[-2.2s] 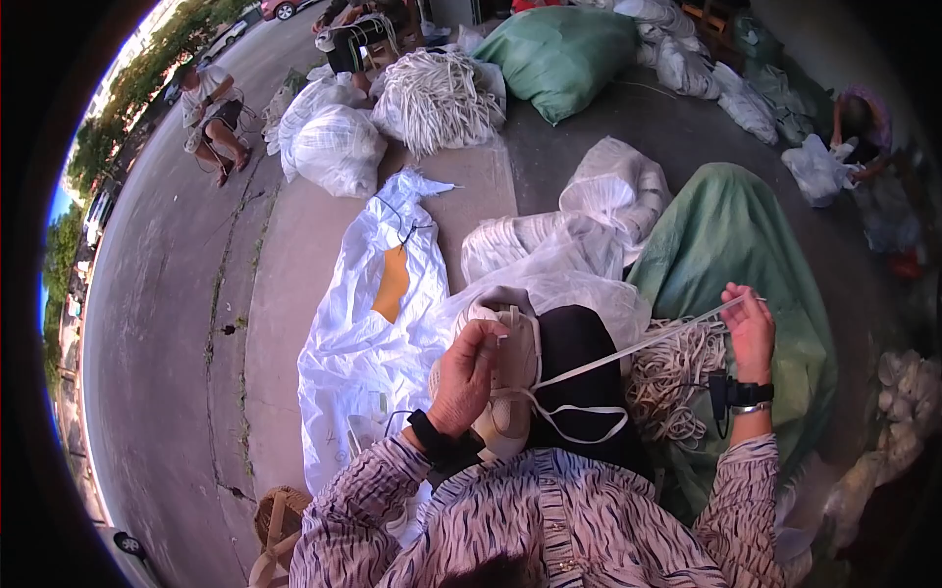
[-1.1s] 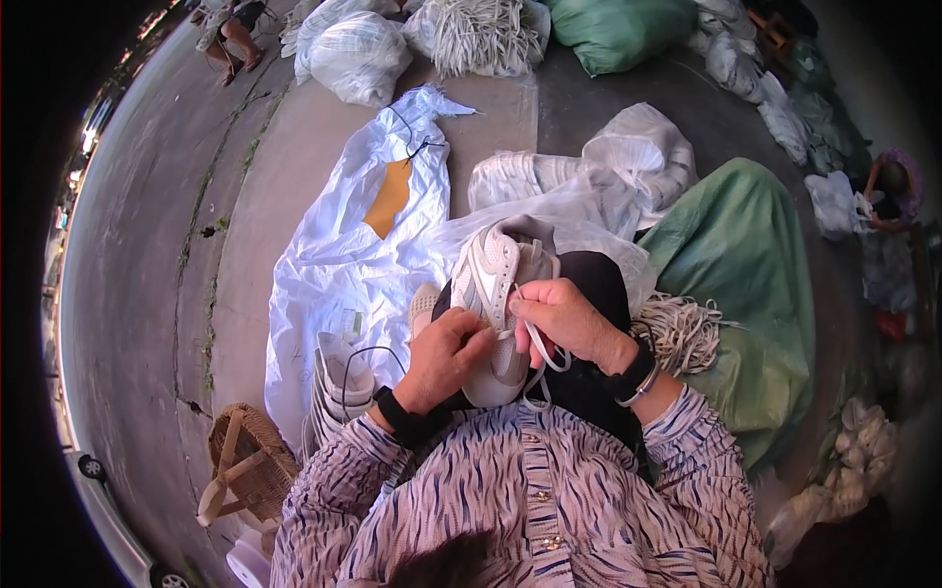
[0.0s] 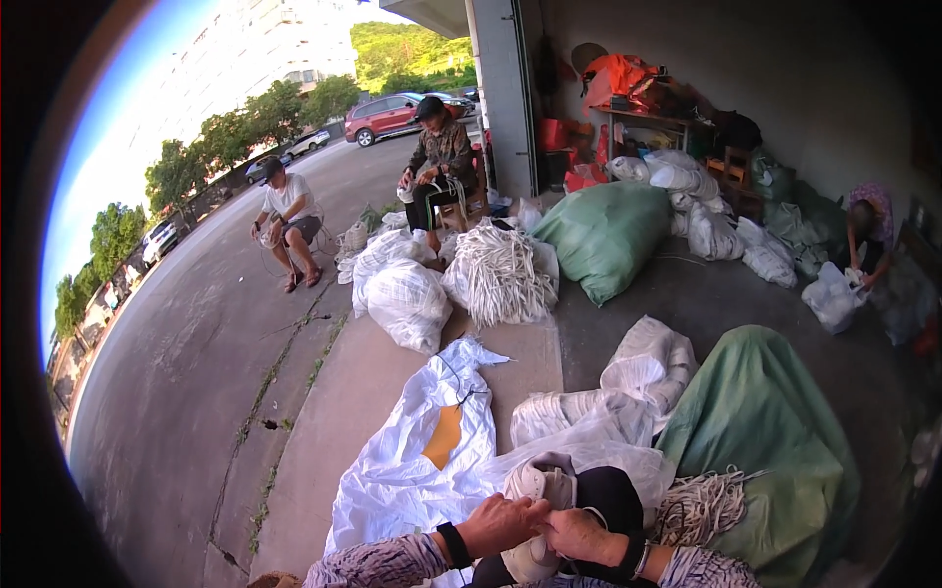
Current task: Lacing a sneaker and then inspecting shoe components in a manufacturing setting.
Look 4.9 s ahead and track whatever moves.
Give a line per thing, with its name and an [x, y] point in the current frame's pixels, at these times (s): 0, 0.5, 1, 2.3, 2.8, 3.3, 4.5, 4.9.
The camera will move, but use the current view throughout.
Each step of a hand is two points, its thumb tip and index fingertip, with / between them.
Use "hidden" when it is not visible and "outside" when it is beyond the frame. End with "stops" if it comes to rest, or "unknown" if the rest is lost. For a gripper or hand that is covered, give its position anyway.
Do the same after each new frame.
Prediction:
flat white shoelace: [592, 514] [587, 514] [584, 499] [596, 470] [623, 474] [659, 479] [573, 514] [582, 513]
left hand: [537, 537]/[540, 510] [532, 533]/[526, 520] [529, 527]/[527, 520] [549, 558]/[542, 494] [564, 514]/[564, 479] [597, 497]/[597, 510] [529, 539]/[530, 521] [550, 536]/[559, 524]
right hand: [536, 522]/[539, 522] [538, 524]/[535, 520] [590, 443]/[594, 439] [646, 369]/[637, 371] unknown

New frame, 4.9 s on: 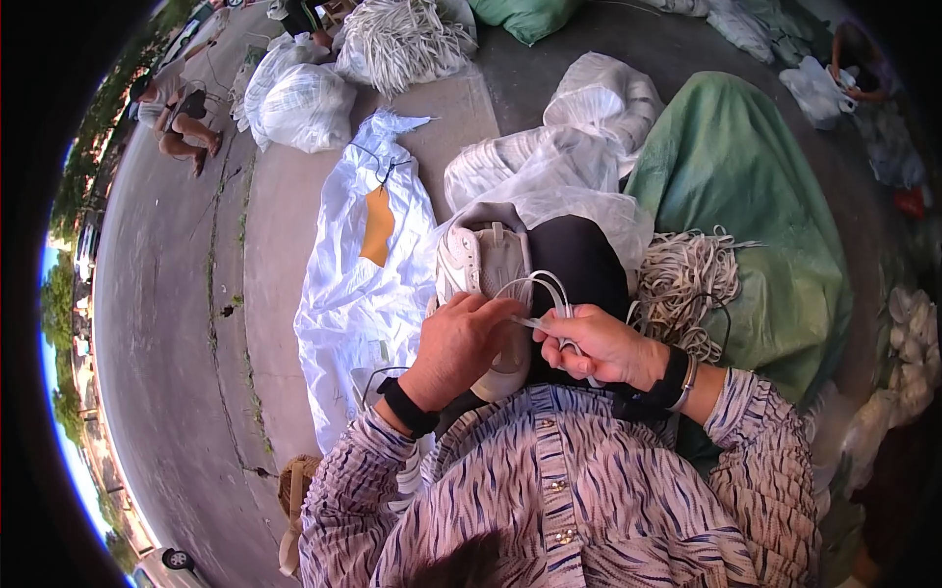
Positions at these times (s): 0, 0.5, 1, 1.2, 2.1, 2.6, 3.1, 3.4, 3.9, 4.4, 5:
flat white shoelace: [542, 291] [525, 260] [510, 210] [505, 233] [550, 275] [503, 328] [506, 321] [502, 320] [501, 319] [500, 318] [492, 321]
left hand: [505, 333]/[512, 313] [510, 339]/[504, 328] [503, 345]/[472, 304] [497, 342]/[472, 305] [364, 265]/[372, 267] [168, 401]/[172, 396] [405, 277]/[403, 266] [421, 318]/[412, 299] [440, 336]/[450, 335] [416, 332]/[429, 316] [441, 325]/[444, 308]
right hand: [541, 322]/[540, 339] [541, 190]/[547, 216] [505, 113]/[524, 150] [511, 177]/[550, 183] [707, 243]/[706, 258] [779, 340]/[776, 346] [569, 294]/[563, 291] [542, 310]/[551, 307] [545, 314]/[548, 314] [535, 303]/[539, 303] [528, 306]/[533, 307]

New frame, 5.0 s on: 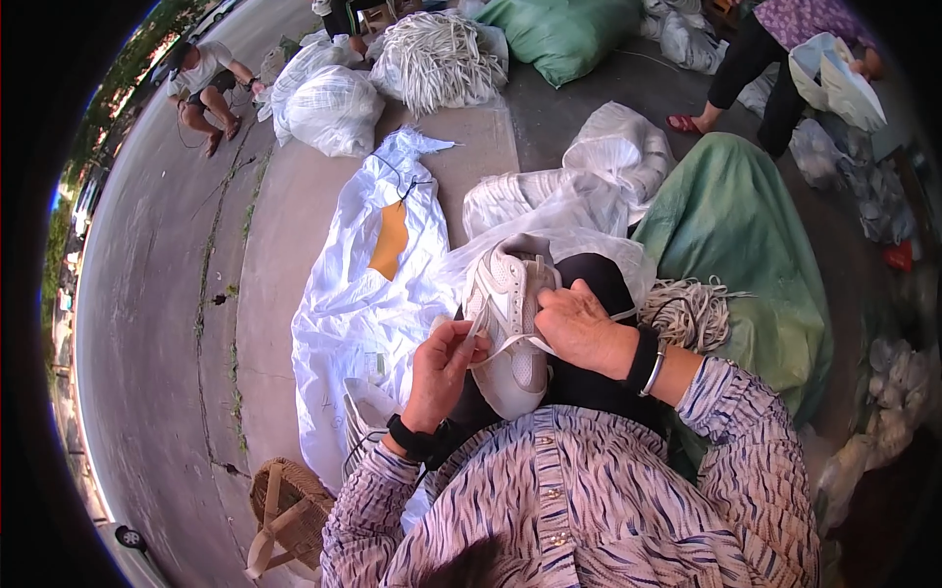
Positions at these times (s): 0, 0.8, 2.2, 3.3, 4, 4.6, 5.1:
white and beige sneaker: [509, 323] [510, 321] [516, 328] [521, 316] [493, 380] stops
flat white shoelace: [518, 340] [531, 334] [492, 363] [575, 348] [522, 344] hidden hidden
white soleless shoe upper: [839, 88] [839, 88] [839, 88] [738, 30] [450, 84] [456, 281] [469, 316]
left hand: [472, 338]/[475, 323] [495, 334]/[496, 343] [500, 333]/[499, 302] [520, 338]/[511, 313] [501, 249]/[485, 213] [403, 249]/[448, 254] [454, 245]/[487, 261]
right hand: [550, 330]/[554, 332] [578, 246]/[573, 258] [510, 325]/[510, 322] [720, 85]/[709, 81] [509, 218]/[502, 185] [499, 419]/[477, 407] [577, 310]/[578, 233]

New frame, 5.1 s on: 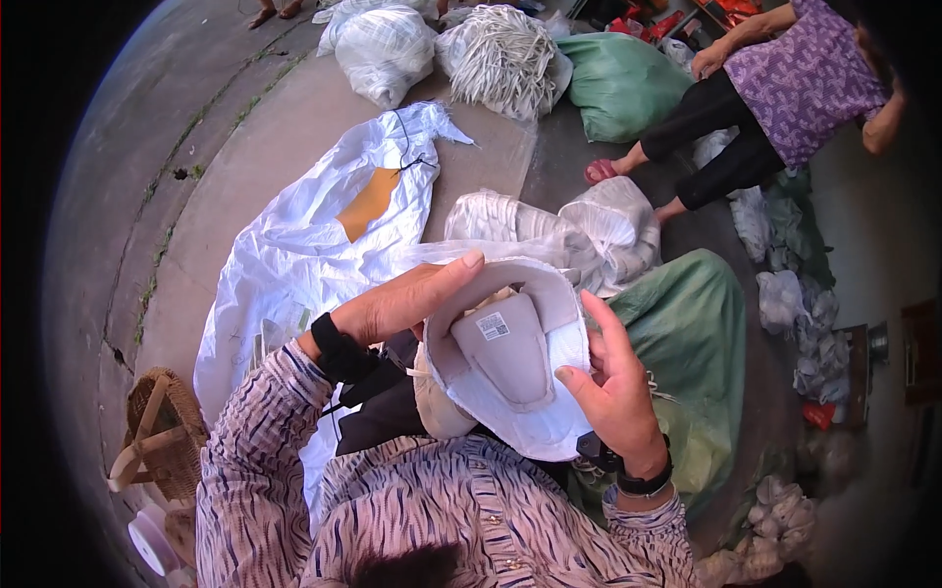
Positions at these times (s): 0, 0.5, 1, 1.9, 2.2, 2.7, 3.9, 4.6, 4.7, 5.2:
white soleless shoe upper: [509, 353] [510, 355] [510, 354] [510, 352] [510, 345] [508, 342] [504, 339] [506, 349] [507, 351] [626, 253]
left hand: [475, 254]/[482, 279] [499, 251]/[495, 281] [505, 252]/[493, 295] [509, 254]/[496, 279] [509, 246]/[498, 275] [512, 245]/[509, 275] [510, 243]/[507, 272] [508, 251]/[502, 275] [508, 251]/[502, 276] [439, 251]/[458, 265]
right hand: [559, 369]/[586, 298] [546, 357]/[550, 309] [547, 353]/[549, 312] [548, 352]/[545, 315] [550, 349]/[545, 315] [551, 350]/[547, 318] [550, 351]/[543, 327] [546, 355]/[540, 330] [547, 362]/[540, 334] [652, 288]/[643, 269]

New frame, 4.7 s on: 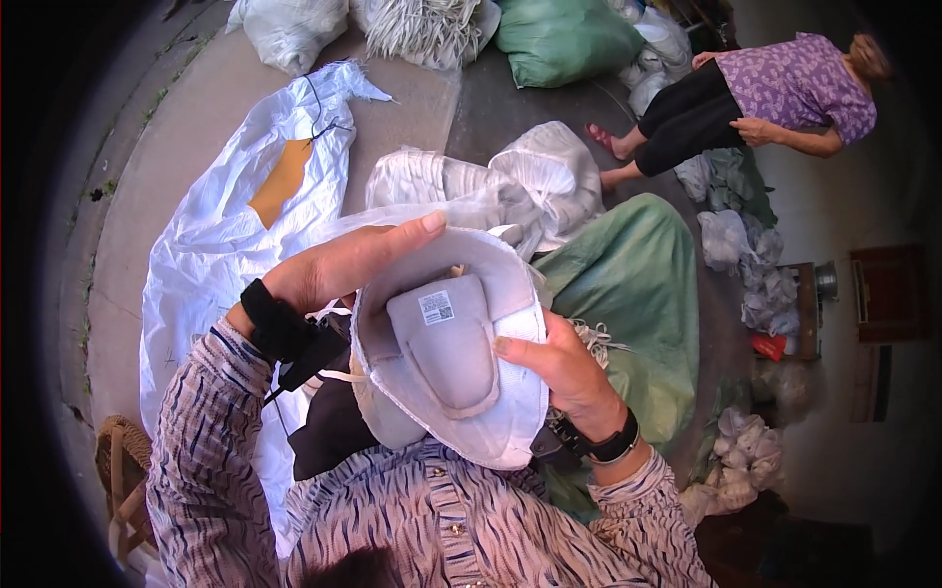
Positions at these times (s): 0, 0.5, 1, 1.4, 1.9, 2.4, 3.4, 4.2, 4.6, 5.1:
white and beige sneaker: [383, 419] [383, 419] [383, 419] [383, 419] [383, 419] [434, 337] [481, 373] [429, 362] [416, 334] [416, 334]
flat white shoelace: hidden [445, 365] [447, 367] [442, 367] [448, 366] [452, 371] [470, 386] [535, 356] [479, 343] [489, 357]
white soleless shoe upper: [452, 345] [578, 206] [701, 136] [734, 143] [751, 138] [718, 125] hidden hidden hidden hidden
left hand: [437, 220]/[433, 247] [352, 231]/[379, 242] [402, 376]/[403, 375] [401, 379]/[401, 379] [384, 342]/[390, 323] [407, 344]/[409, 337] [437, 259]/[439, 276] [497, 326]/[497, 317] [192, 153]/[205, 156] [425, 348]/[461, 327]
right hand: [500, 347]/[486, 311] [610, 244]/[597, 222] [724, 168]/[709, 145] [753, 170]/[740, 149] [765, 165]/[746, 150] [473, 368]/[482, 330] [559, 331]/[556, 381] [635, 305]/[593, 325] [701, 315]/[689, 306] [526, 342]/[504, 344]

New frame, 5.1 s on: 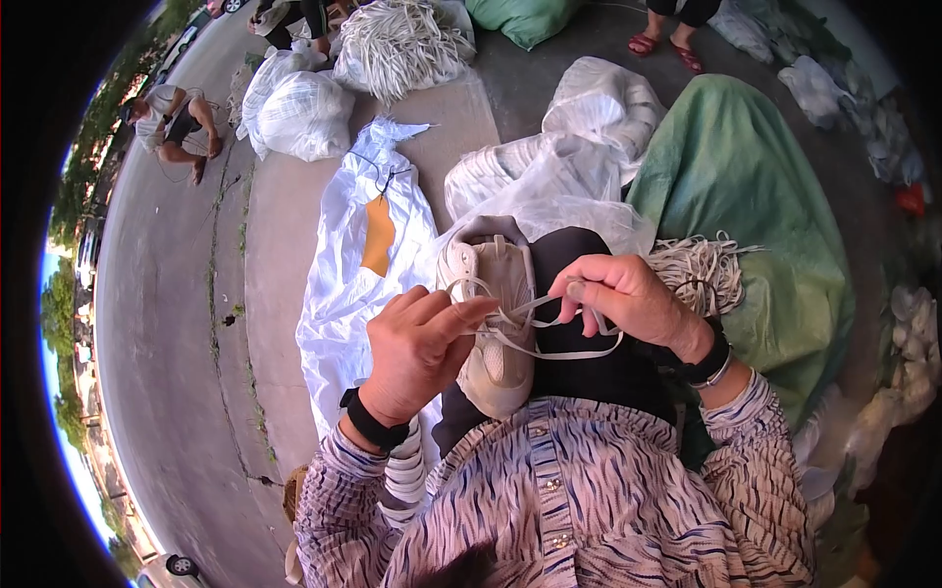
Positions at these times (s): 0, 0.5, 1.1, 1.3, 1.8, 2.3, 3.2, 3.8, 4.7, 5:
flat white shoelace: [523, 316] [517, 319] [525, 310] [515, 313] [496, 318] [490, 314] [478, 317] [468, 312] [516, 322] [509, 332]
left hand: [468, 326]/[485, 299] [455, 313]/[468, 295] [458, 336]/[447, 333] [444, 314]/[436, 320] [272, 249]/[280, 263] [256, 246]/[261, 248] [193, 273]/[200, 269] [199, 289]/[201, 282] [480, 329]/[485, 309] [466, 317]/[467, 324]
right hand: [575, 288]/[559, 297] [541, 292]/[539, 298] [660, 232]/[649, 238] [544, 360]/[542, 361] [570, 337]/[568, 333] [545, 304]/[541, 305] [530, 336]/[522, 328] [541, 283]/[548, 282] [554, 289]/[548, 283] [544, 304]/[551, 299]

